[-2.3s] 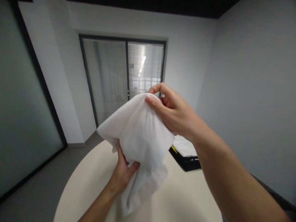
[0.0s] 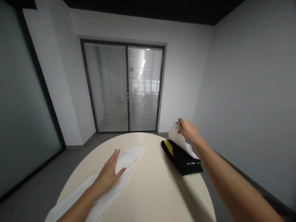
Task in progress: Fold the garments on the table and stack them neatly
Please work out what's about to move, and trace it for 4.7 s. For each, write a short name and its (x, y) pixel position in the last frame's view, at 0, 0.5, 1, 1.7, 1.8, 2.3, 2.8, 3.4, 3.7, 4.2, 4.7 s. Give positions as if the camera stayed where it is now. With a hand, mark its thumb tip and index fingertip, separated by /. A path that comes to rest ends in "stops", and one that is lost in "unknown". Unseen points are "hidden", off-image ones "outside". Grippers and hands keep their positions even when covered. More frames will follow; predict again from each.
white garment: (181, 140) (150, 116) (108, 133) (102, 185) (102, 185) (102, 185) hidden hidden hidden hidden hidden
black T-shirt with yellow and white print: (180, 156) (180, 156) (180, 156) (178, 154) (177, 154) (167, 156) (99, 170) (112, 173) (107, 175) stops
plain black garment: hidden hidden hidden hidden hidden (182, 159) (182, 159) (178, 155) (180, 155) (139, 112) (118, 149)
left hand: (123, 166)/(119, 150) (127, 152)/(111, 126) (103, 140)/(103, 130) (116, 181)/(118, 165) (119, 180)/(120, 164) (125, 162)/(121, 139) (93, 142)/(91, 134) (108, 179)/(116, 167) (112, 178)/(115, 166) (139, 167)/(116, 139) (108, 157)/(107, 145)
right hand: (178, 123)/(178, 123) (153, 49)/(144, 52) (158, 100)/(154, 96) (188, 148)/(189, 149) unknown

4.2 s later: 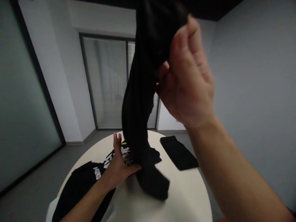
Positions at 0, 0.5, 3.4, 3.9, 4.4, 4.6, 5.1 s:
plain black garment: (141, 105) (119, 145) hidden hidden hidden hidden hidden
plain black garment: (179, 152) (179, 152) (179, 152) (179, 152) (105, 170) (106, 168) (101, 155)
left hand: (139, 161)/(117, 135) (109, 152)/(108, 140) unknown
right hand: (175, 26)/(160, 35) (173, 119)/(176, 121) unknown

